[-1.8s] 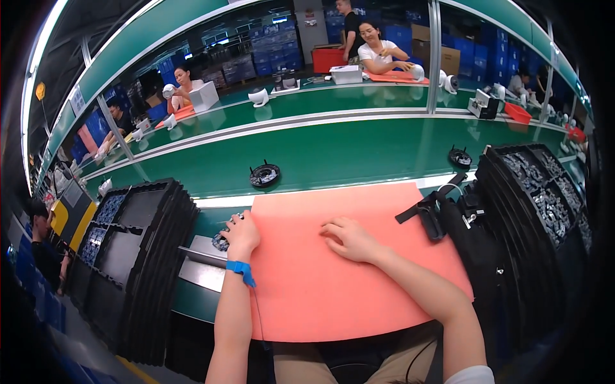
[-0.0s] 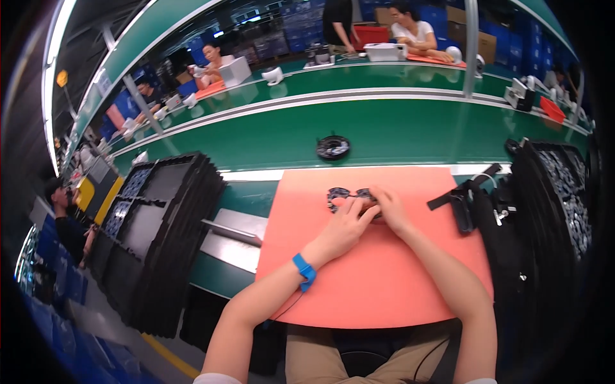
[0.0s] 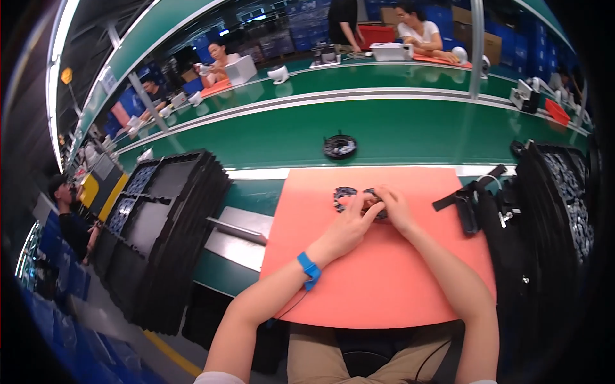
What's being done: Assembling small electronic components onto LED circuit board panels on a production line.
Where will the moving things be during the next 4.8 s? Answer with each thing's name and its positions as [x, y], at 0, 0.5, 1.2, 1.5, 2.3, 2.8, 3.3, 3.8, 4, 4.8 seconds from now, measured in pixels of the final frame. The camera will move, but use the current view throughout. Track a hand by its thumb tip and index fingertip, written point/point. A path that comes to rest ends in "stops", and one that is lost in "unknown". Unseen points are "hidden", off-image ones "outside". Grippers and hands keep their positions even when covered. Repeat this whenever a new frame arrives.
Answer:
small C-shaped blue circuit board: [375, 204] [379, 208] [387, 207] [378, 201] [400, 203] [412, 214] [374, 184] [387, 180] [400, 172] hidden
small C-shaped blue circuit board: [343, 198] [364, 219] [368, 227] [362, 220] [398, 220] hidden hidden hidden [370, 206] [372, 206]
left hand: [365, 224]/[380, 205] [365, 224]/[362, 204] [382, 229]/[369, 211] [377, 222]/[368, 213] [407, 218]/[404, 216] [412, 227]/[411, 222] [381, 190]/[385, 196] [389, 197]/[378, 192] [383, 214]/[368, 194] [372, 207]/[370, 189]
right hand: [376, 187]/[370, 196] [385, 180]/[376, 197] [389, 180]/[385, 198] [392, 181]/[379, 194] [392, 176]/[394, 196] [396, 180]/[416, 201] [396, 171]/[391, 190] [394, 177]/[393, 186] [405, 168]/[403, 178] unknown

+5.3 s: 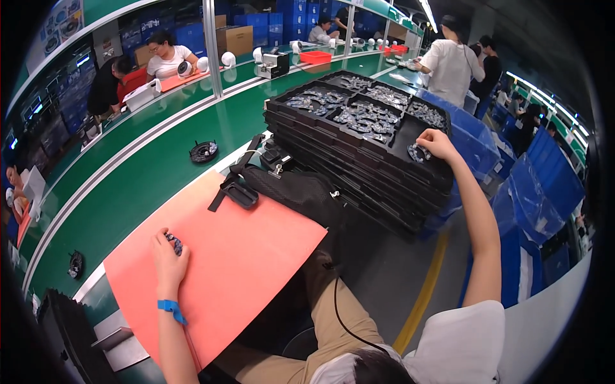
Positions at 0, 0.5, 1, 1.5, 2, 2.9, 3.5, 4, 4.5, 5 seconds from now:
small C-shaped blue circuit board: [174, 243] [240, 260] [235, 261] [408, 140] [398, 145] hidden hidden hidden hidden hidden
small C-shaped blue circuit board: [177, 247] [239, 265] [233, 268] [241, 255] [254, 258] [328, 84] hidden hidden hidden hidden
left hand: [182, 246]/[166, 230] [250, 267]/[234, 248] [243, 268]/[229, 252] [234, 263]/[242, 247] [252, 264]/[250, 253] [243, 259]/[227, 239] [242, 263]/[229, 244] [191, 238]/[186, 234] [181, 241]/[172, 232] [180, 243]/[172, 233]
right hand: [418, 140]/[422, 141] [259, 258]/[253, 252] [244, 257]/[241, 258] [409, 125]/[411, 123] [336, 190]/[334, 186] [330, 83]/[335, 81] [323, 80]/[323, 78] [185, 199]/[179, 192] [184, 238]/[175, 230] [183, 240]/[174, 231]

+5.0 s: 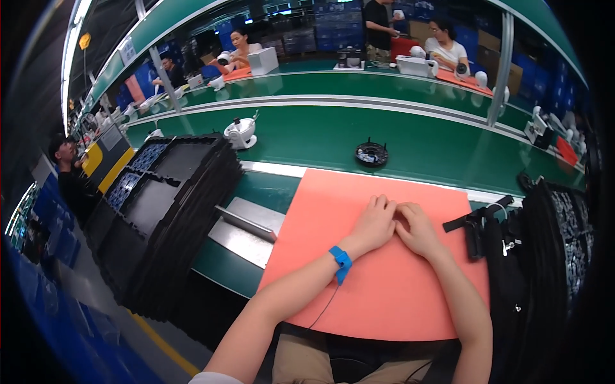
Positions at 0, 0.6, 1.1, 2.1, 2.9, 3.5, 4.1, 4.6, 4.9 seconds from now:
blue six-ring LED circuit panel: [122, 190] [122, 190] [122, 190] [122, 190] [122, 190] [122, 190] [120, 186] [120, 181] [123, 165]
left hand: [390, 221]/[392, 208] [388, 220]/[390, 208] [389, 221]/[391, 207] [195, 262]/[183, 245] [119, 189]/[120, 192] [134, 201]/[125, 196] [131, 200]/[122, 193] [123, 179]/[118, 176] [127, 158]/[121, 156]

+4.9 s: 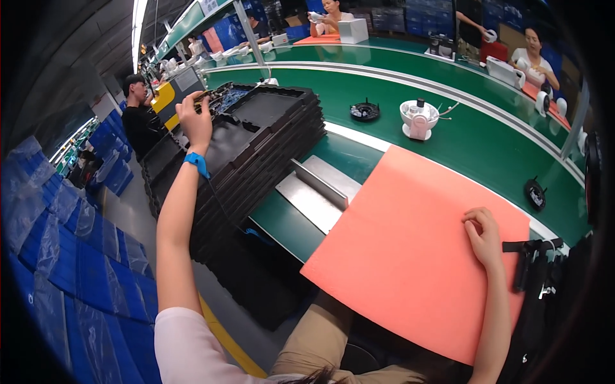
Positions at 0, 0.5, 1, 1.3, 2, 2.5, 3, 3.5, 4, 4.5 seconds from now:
blue six-ring LED circuit panel: [204, 100] [374, 144] [437, 233] [429, 230] [431, 232] [429, 233] [426, 231] [426, 231] [416, 226] [415, 226]
blue six-ring LED circuit panel: [229, 99] [229, 99] [229, 99] [229, 99] [229, 99] [229, 99] [223, 97] [216, 99] [230, 94] [237, 84]
left hand: [205, 96]/[199, 93] [298, 109]/[298, 108] [338, 144]/[343, 135] [232, 96]/[236, 94] [233, 109]/[229, 106] [235, 111]/[225, 108] [232, 110]/[223, 101] [223, 104]/[220, 95] [224, 103]/[218, 94] [233, 82]/[227, 78]
right hand: [470, 224]/[469, 222] [479, 214]/[462, 213] [471, 214]/[466, 221] [467, 219]/[461, 224] [470, 223]/[464, 229] [469, 223]/[462, 229] [466, 221]/[459, 227] [466, 222]/[460, 227] [455, 217]/[449, 223] [454, 218]/[448, 223]

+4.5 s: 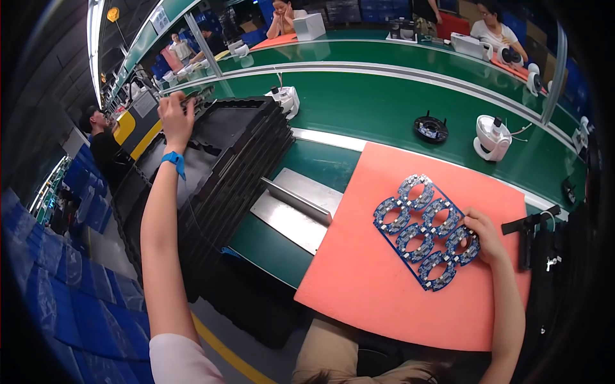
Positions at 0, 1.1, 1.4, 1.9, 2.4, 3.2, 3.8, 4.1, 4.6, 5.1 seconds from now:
blue six-ring LED circuit panel: [426, 231] [425, 231] [427, 230] [460, 193] [439, 211] [446, 228] [443, 227] [442, 226] [428, 219] [421, 219]
blue six-ring LED circuit panel: [195, 102] [320, 163] [318, 172] [306, 171] stops
left hand: [191, 99]/[183, 96] [308, 150]/[295, 132] [327, 169]/[316, 153] [448, 173]/[456, 167] [463, 215]/[478, 202] [461, 246]/[473, 227] [453, 243]/[462, 225] [449, 246]/[458, 231] [436, 239]/[443, 227] [425, 239]/[435, 224]
right hand: [465, 216]/[460, 221] [457, 212]/[450, 221] [462, 208]/[453, 216] [491, 189]/[482, 185] [466, 207]/[462, 223] [478, 227]/[480, 221] [465, 228]/[468, 221] [459, 227]/[460, 219] [443, 225]/[444, 217] [431, 223]/[434, 218]

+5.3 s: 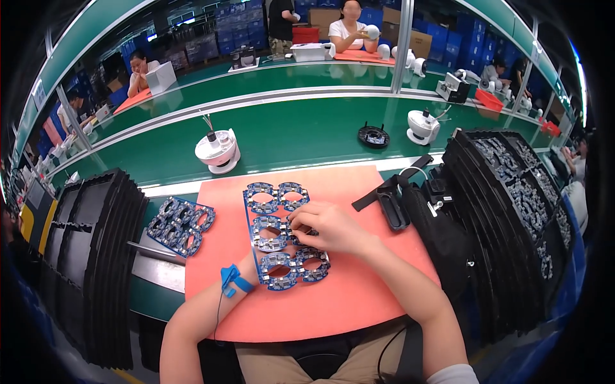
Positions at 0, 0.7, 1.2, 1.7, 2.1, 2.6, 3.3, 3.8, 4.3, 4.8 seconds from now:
left hand: [299, 248]/[305, 234] [289, 248]/[292, 244] [297, 250]/[300, 236] [297, 241]/[300, 236] [281, 229]/[290, 223] [280, 226]/[292, 224] [293, 243]/[298, 230] [291, 243]/[298, 229] [282, 224]/[293, 221] [281, 231]/[293, 220]
right hand: [298, 233]/[297, 225] [281, 229]/[281, 224] [289, 230]/[286, 223] [288, 228]/[289, 221] [273, 225]/[268, 217] [269, 223]/[270, 217] [284, 232]/[284, 226] [281, 232]/[283, 226] [270, 239]/[267, 232] [273, 223]/[271, 209]

